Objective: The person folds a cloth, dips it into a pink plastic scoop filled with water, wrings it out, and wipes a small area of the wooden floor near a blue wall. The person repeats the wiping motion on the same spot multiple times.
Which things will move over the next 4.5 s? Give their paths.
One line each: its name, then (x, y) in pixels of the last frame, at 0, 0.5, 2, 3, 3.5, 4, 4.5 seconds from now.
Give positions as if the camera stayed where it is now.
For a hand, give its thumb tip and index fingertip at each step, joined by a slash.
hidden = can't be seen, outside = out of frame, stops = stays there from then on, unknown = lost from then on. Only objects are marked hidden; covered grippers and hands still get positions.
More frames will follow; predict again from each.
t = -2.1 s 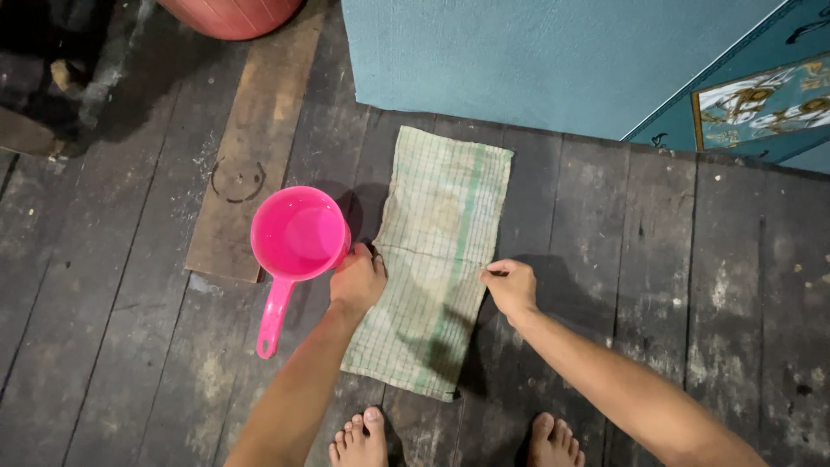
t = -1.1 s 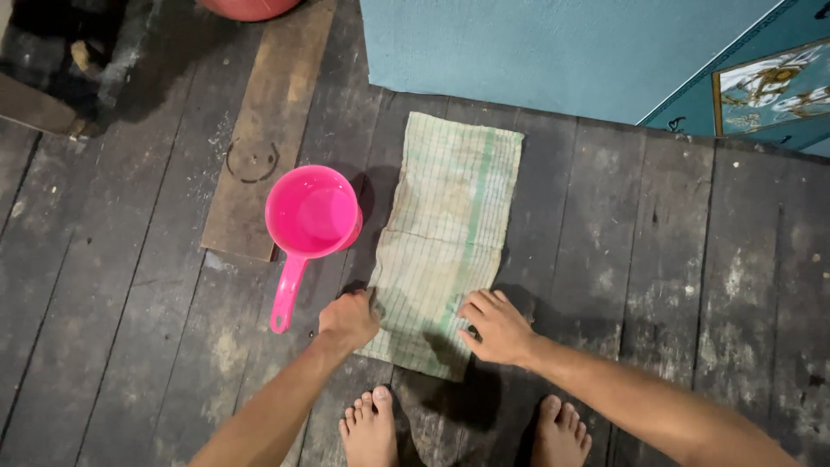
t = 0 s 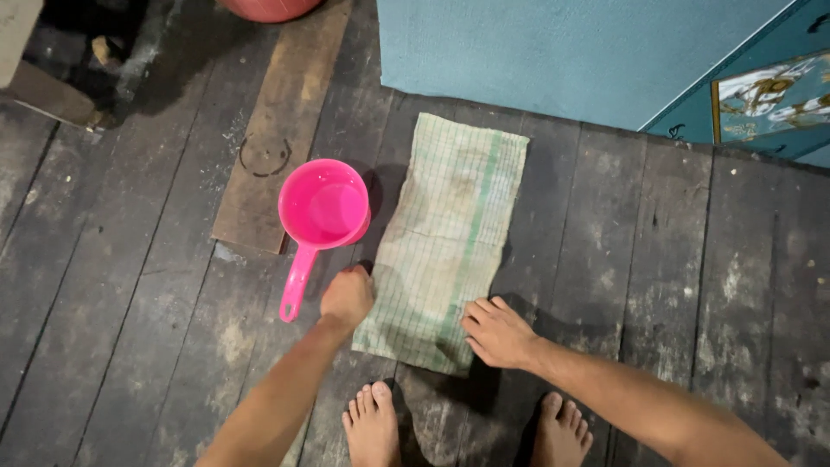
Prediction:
green checked cloth: (446, 241) (442, 244) (466, 171) (462, 183) (462, 181) (460, 185) (458, 219)
left hand: (370, 282)/(361, 284) (358, 337)/(355, 314) (430, 128)/(407, 123) (393, 224)/(393, 189) (461, 252)/(454, 215) (412, 237)/(415, 231) (407, 271)/(409, 266)
right hand: (467, 341)/(474, 330) (459, 389)/(470, 357) (513, 141)/(537, 122) (493, 244)/(517, 214) (464, 270)/(476, 227) (492, 259)/(492, 246) (504, 277)/(503, 273)

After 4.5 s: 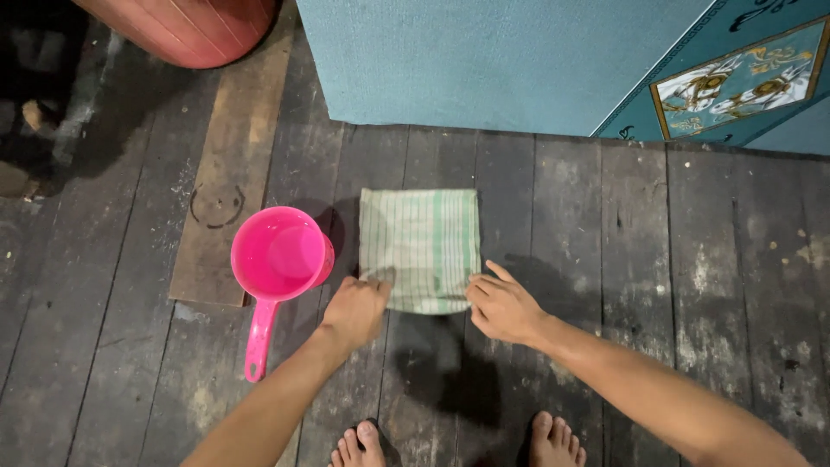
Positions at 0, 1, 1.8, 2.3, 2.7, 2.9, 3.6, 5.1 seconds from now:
green checked cloth: (419, 249) (422, 232) (422, 234) (416, 237) (414, 236) (414, 237) (415, 233) (449, 227)
left hand: (374, 309)/(376, 304) (377, 232)/(344, 202) (377, 247)/(379, 212) (402, 253)/(377, 221) (373, 274)/(347, 263) (371, 269)/(348, 264) (394, 258)/(377, 240) (440, 244)/(447, 218)
right hand: (472, 303)/(471, 299) (462, 208)/(481, 201) (456, 233)/(469, 208) (423, 248)/(439, 210) (401, 279)/(405, 243) (397, 285)/(402, 247) (410, 250)/(410, 216) (455, 257)/(455, 229)

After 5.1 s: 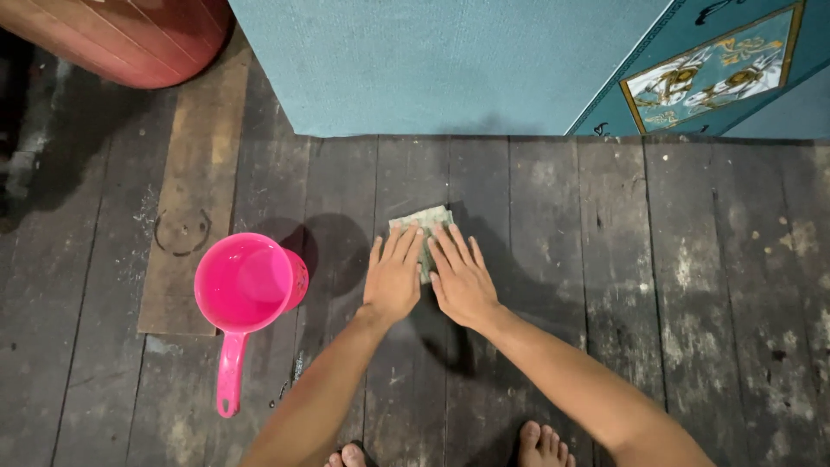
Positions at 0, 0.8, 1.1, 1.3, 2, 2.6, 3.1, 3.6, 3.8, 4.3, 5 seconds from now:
green checked cloth: (423, 240) (423, 243) (423, 244) (422, 246) (409, 243) (305, 273) (205, 266) (224, 304) (243, 315) (258, 291) (256, 284)
left hand: (415, 259)/(421, 231) (421, 267)/(420, 235) (404, 270)/(399, 240) (401, 279)/(395, 249) (382, 273)/(360, 249) (297, 276)/(286, 243) (133, 247)/(189, 248) (180, 261)/(204, 270) (222, 296)/(225, 283) (251, 313)/(247, 297) (234, 306)/(235, 291)
right hand: (431, 271)/(430, 242) (433, 269)/(438, 237) (431, 262)/(463, 241) (428, 262)/(460, 244) (419, 254)/(437, 235) (312, 299)/(315, 260) (242, 278)/(232, 230) (275, 287)/(251, 274) (289, 293)/(273, 286) (282, 296)/(277, 280) (290, 284)/(266, 263)

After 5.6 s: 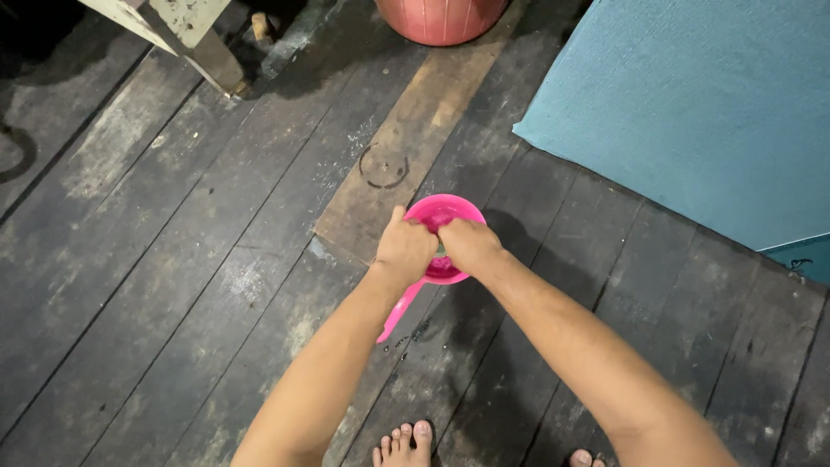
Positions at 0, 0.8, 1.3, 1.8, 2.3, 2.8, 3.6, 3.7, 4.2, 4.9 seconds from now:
left hand: (416, 250)/(420, 253) (441, 260)/(440, 243) (424, 244)/(435, 219) (433, 254)/(431, 217) (427, 254)/(425, 218) (420, 253)/(424, 228) (430, 256)/(432, 227) (435, 264)/(434, 227) (448, 268)/(446, 243) (434, 247)/(433, 219)
right hand: (456, 256)/(447, 245) (472, 246)/(463, 227) (449, 274)/(446, 227) (465, 251)/(449, 213) (464, 257)/(436, 197) (458, 254)/(446, 222) (458, 251)/(450, 226) (460, 250)/(450, 225) (461, 229)/(456, 227) (460, 235)/(448, 219)

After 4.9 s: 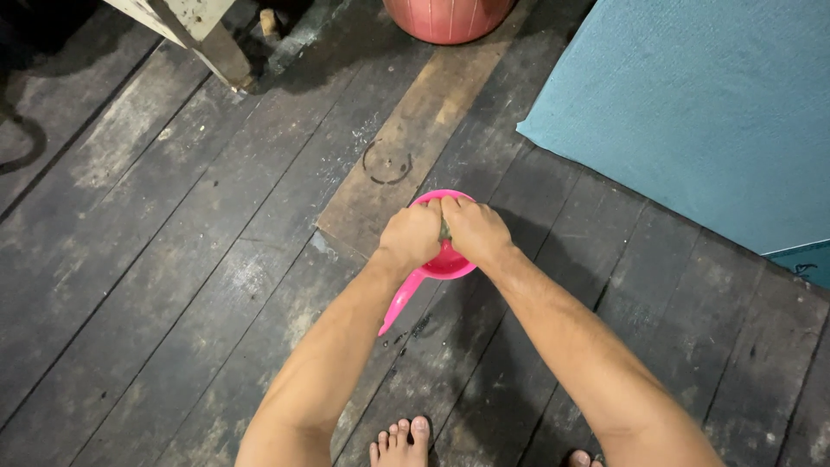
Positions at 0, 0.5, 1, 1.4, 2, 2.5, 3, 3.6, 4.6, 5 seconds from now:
green checked cloth: (445, 230) (447, 227) (440, 240) (447, 226) (444, 228) (443, 226) (445, 231) (444, 235) (443, 217) (456, 208)
left hand: (435, 241)/(434, 214) (433, 247)/(434, 214) (460, 267)/(450, 240) (436, 248)/(433, 233) (430, 238)/(430, 223) (444, 249)/(429, 214) (434, 241)/(430, 220) (431, 243)/(429, 222) (441, 234)/(435, 208) (455, 227)/(432, 180)
right hand: (462, 230)/(450, 214) (469, 237)/(454, 209) (468, 240)/(451, 218) (466, 230)/(455, 213) (456, 236)/(449, 217) (464, 234)/(454, 212) (459, 226)/(453, 214) (455, 237)/(448, 217) (466, 235)/(458, 212) (478, 221)/(474, 209)

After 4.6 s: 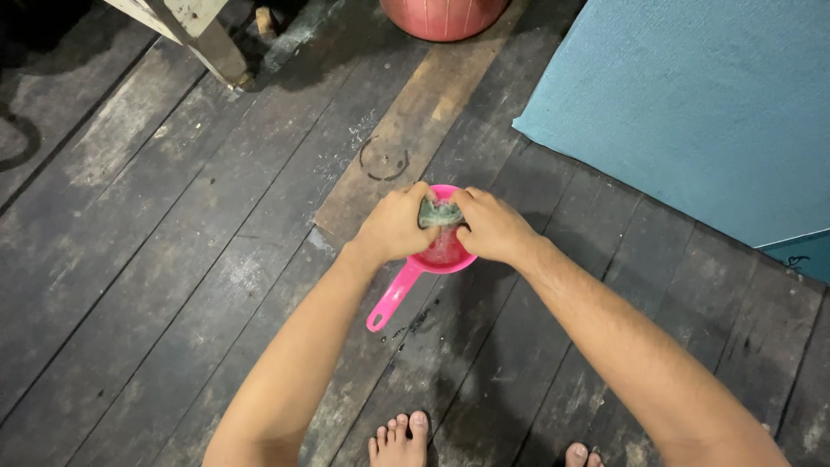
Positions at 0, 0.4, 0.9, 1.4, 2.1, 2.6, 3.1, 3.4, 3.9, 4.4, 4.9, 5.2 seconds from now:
green checked cloth: (440, 213) (452, 203) (456, 212) (443, 204) (423, 177) (442, 194) (457, 195) (514, 209) (598, 238) (589, 248) (582, 250) (574, 252)
pink plastic scoop: (441, 233) (441, 233) (441, 232) (433, 226) (413, 206) (427, 220) stops
left hand: (438, 229)/(431, 204) (452, 222)/(428, 176) (408, 221)/(399, 207) (397, 216)/(397, 209) (372, 194)/(373, 189) (392, 205)/(391, 199) (415, 206)/(408, 181) (499, 218)/(512, 173) (588, 221)/(587, 194) (586, 236)/(561, 193) (587, 224)/(554, 211) (570, 227)/(542, 208)
right hand: (462, 230)/(455, 208) (474, 217)/(471, 205) (480, 225)/(477, 210) (471, 220)/(466, 213) (447, 194)/(447, 190) (464, 209)/(464, 209) (474, 217)/(482, 198) (517, 222)/(527, 203) (612, 243)/(628, 217) (604, 262)/(620, 256) (608, 243)/(618, 247) (604, 241)/(613, 244)

